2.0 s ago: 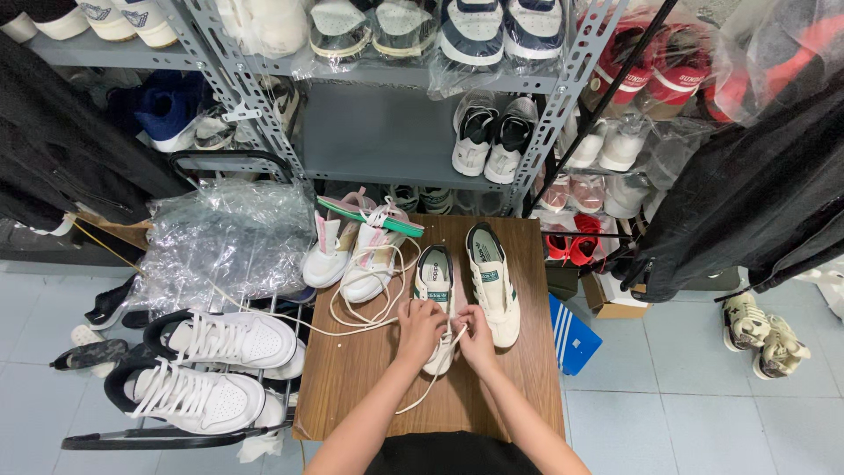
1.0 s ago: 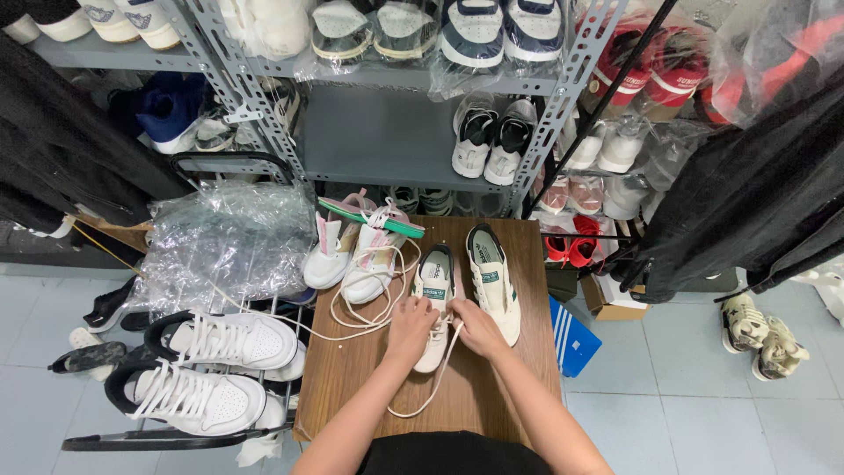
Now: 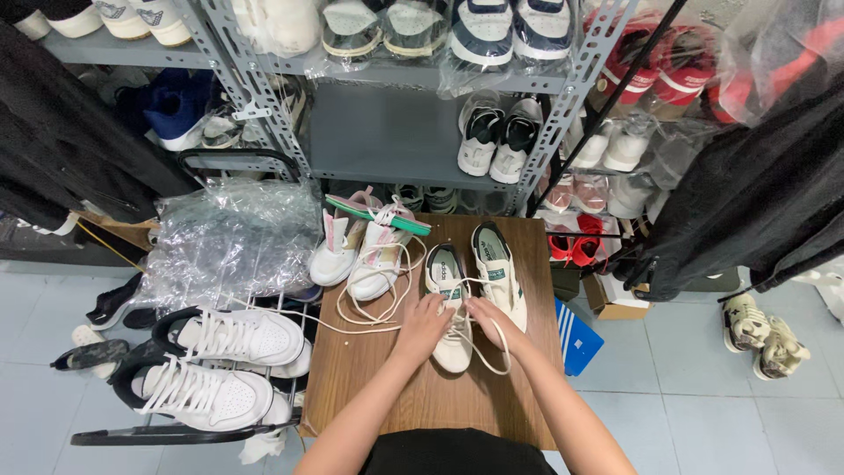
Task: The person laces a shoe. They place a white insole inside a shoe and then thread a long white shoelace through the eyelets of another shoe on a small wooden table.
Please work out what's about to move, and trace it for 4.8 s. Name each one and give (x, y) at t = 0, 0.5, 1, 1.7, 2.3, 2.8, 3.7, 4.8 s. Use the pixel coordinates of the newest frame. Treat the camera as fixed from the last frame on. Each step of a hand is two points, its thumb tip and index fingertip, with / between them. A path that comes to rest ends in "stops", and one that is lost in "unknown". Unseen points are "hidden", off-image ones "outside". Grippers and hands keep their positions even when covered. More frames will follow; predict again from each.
long white shoelace: (460, 330) (423, 323) (404, 324) (422, 291) (481, 315) (437, 320) (440, 330) (426, 329)
left hand: (446, 326)/(448, 311) (380, 309)/(382, 306) (278, 306)/(294, 308) (361, 307)/(369, 295) (382, 342)/(376, 329) (308, 292)/(300, 282) (416, 327)/(416, 315) (425, 325)/(424, 325)
right hand: (468, 307)/(464, 306) (471, 309)/(472, 309) (462, 334)/(465, 315) (481, 290)/(482, 290) (626, 297)/(607, 293) (469, 341)/(465, 319) (433, 385)/(430, 381) (444, 327)/(440, 316)

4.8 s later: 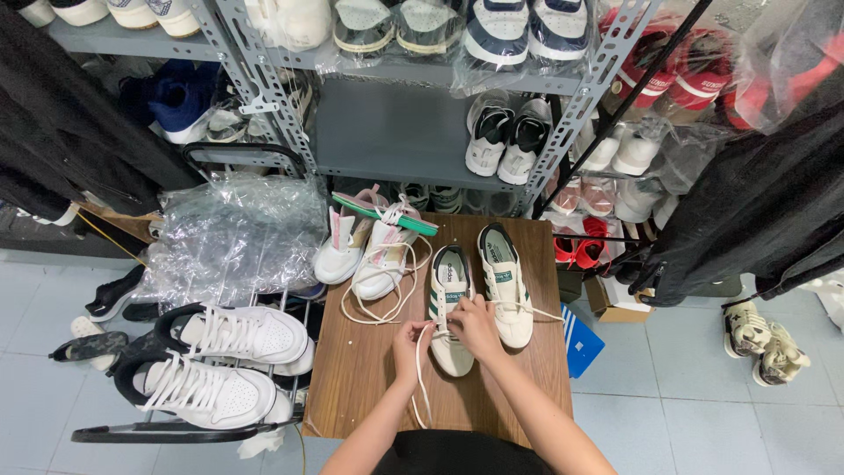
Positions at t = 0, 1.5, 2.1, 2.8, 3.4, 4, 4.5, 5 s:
long white shoelace: (433, 330) (443, 331) (495, 309) (506, 317) (490, 313) (490, 324) (489, 322) (442, 325)
left hand: (431, 326)/(430, 326) (440, 325)/(429, 317) (444, 323)/(446, 307) (447, 349)/(448, 309) (461, 369)/(454, 315) (458, 353)/(451, 315) (474, 327)/(467, 314) (380, 296)/(380, 292)
right hand: (451, 329)/(448, 318) (450, 327)/(451, 322) (616, 299)/(611, 297) (611, 311)/(637, 300) (508, 317)/(507, 314) (477, 361)/(483, 357) (459, 370)/(478, 352) (457, 371)/(478, 354)

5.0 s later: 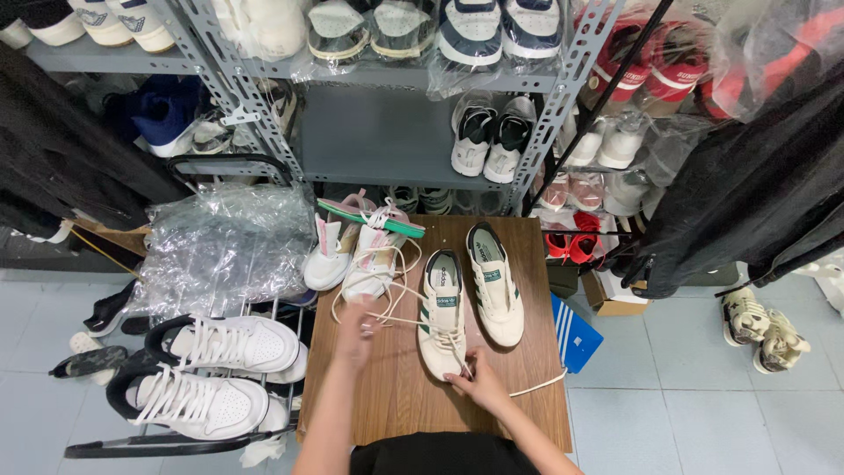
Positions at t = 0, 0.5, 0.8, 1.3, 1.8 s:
long white shoelace: (429, 329) (417, 330) (444, 330) (460, 330) (442, 346)
left hand: (365, 303)/(365, 299) (287, 314)/(278, 326) (403, 314)/(400, 297) (426, 329)/(438, 339) (395, 364)/(399, 369)
right hand: (446, 374)/(467, 355) (511, 333)/(511, 348) (531, 332)/(530, 341) (528, 326)/(527, 325) (490, 321)/(483, 321)

